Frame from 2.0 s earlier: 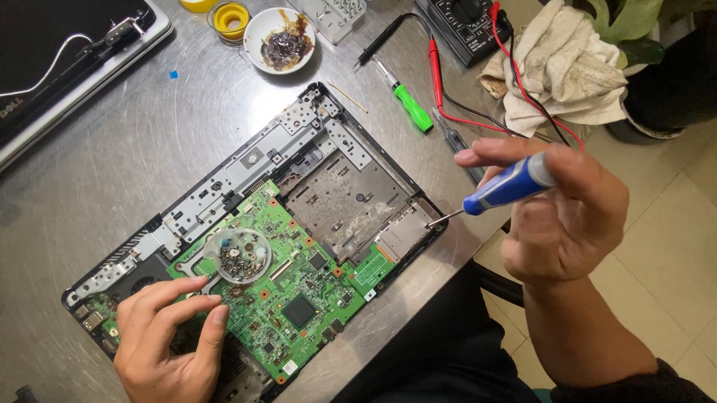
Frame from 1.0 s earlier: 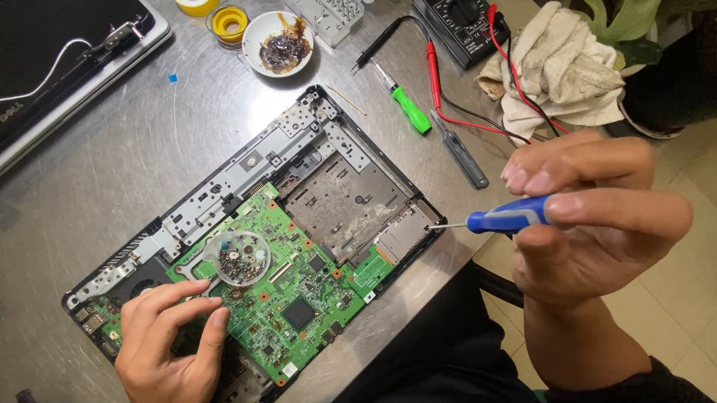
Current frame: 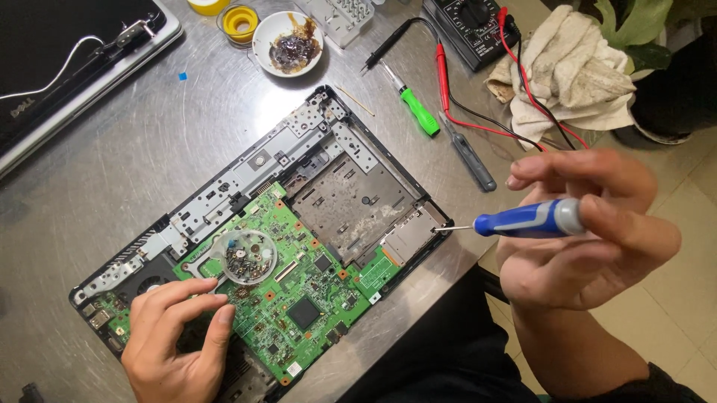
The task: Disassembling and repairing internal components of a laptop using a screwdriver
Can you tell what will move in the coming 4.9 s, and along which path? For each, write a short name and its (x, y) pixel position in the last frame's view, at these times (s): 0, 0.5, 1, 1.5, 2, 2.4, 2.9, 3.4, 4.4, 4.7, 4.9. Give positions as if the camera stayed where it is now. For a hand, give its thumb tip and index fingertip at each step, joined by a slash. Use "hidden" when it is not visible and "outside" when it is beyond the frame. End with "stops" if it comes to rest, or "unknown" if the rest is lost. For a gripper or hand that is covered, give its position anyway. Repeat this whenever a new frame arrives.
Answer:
blue and gray screwdriver: (515, 222) (514, 217) (509, 224) (508, 227) (490, 228) (491, 235) (502, 240) (481, 233) (518, 229) (497, 226) (497, 225)
right hand: (603, 256)/(600, 206) (597, 233)/(603, 204) (585, 243)/(596, 218) (541, 243)/(585, 227) (519, 247)/(552, 230) (576, 274)/(558, 242) (553, 277)/(572, 244) (510, 259)/(540, 243) (609, 260)/(607, 223) (526, 244)/(569, 229) (528, 231)/(576, 224)

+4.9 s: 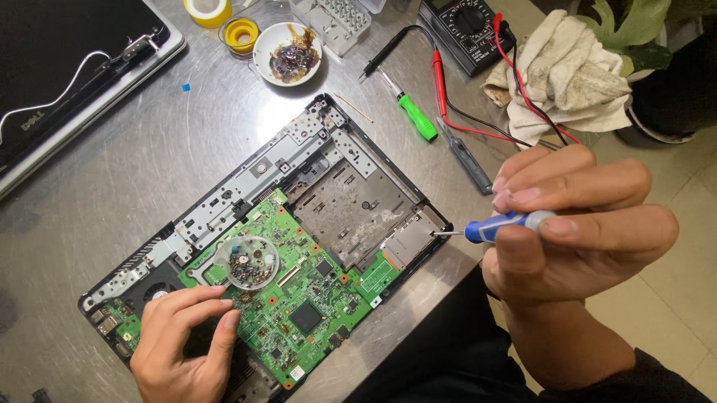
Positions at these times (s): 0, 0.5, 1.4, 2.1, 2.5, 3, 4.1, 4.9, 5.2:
blue and gray screwdriver: (490, 229) (487, 231) (477, 240) (275, 312) (222, 258) (200, 154) (26, 198) outside outside
small clear round dish of screws: (252, 263) (252, 263) (252, 263) (252, 263) (247, 268) (232, 197) hidden (132, 158) (132, 158)
left hand: (232, 306)/(227, 305) (233, 305)/(228, 303) (231, 307)/(227, 305) (212, 313)/(191, 295) (213, 321)/(193, 303) (212, 325)/(194, 312) (218, 340)/(210, 328) (133, 372)/(70, 390) (139, 365)/(76, 387)
right hand: (519, 236)/(566, 228) (551, 251)/(546, 224) (501, 238)/(565, 230) (290, 296)/(248, 233) (252, 247)/(222, 238) (225, 159)/(206, 145) (64, 197)/(10, 174) (31, 401)/outside outside

